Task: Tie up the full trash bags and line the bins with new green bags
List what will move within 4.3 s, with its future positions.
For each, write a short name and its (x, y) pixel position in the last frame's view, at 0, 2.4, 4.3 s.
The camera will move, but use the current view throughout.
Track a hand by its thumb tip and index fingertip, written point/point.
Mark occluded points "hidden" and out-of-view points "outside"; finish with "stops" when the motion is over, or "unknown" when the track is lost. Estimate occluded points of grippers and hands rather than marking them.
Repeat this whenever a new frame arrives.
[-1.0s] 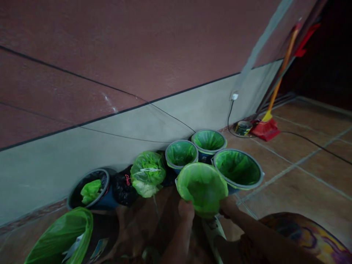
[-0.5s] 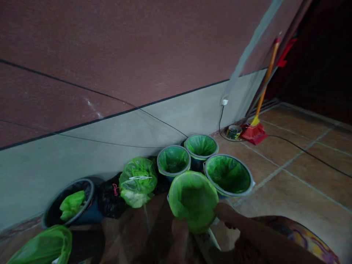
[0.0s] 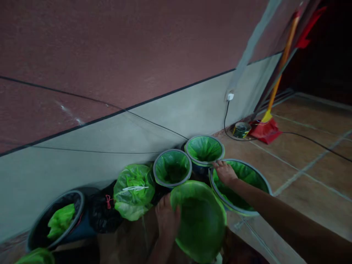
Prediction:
pale bin lined with a green bag: (198, 220) (220, 200) (218, 207)
left hand: (174, 206)/(170, 196) (202, 171)/(204, 169) (188, 202)/(187, 201)
right hand: (220, 170)/(212, 164) (227, 154)/(226, 158) (253, 216)/(254, 220)

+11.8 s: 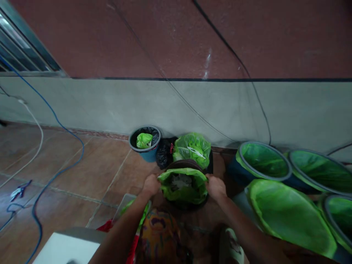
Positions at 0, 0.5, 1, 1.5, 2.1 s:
green drawstring bag with paper trash: (183, 186) (184, 186) (187, 189) (186, 193) (194, 193)
left hand: (157, 182)/(160, 182) (155, 177)/(156, 180) (157, 173)/(157, 175) (178, 168)/(180, 169) (203, 160)/(206, 162)
right hand: (207, 181)/(205, 180) (207, 188)/(210, 187) (219, 185)/(219, 187) (201, 170)/(199, 167) (191, 173)/(188, 165)

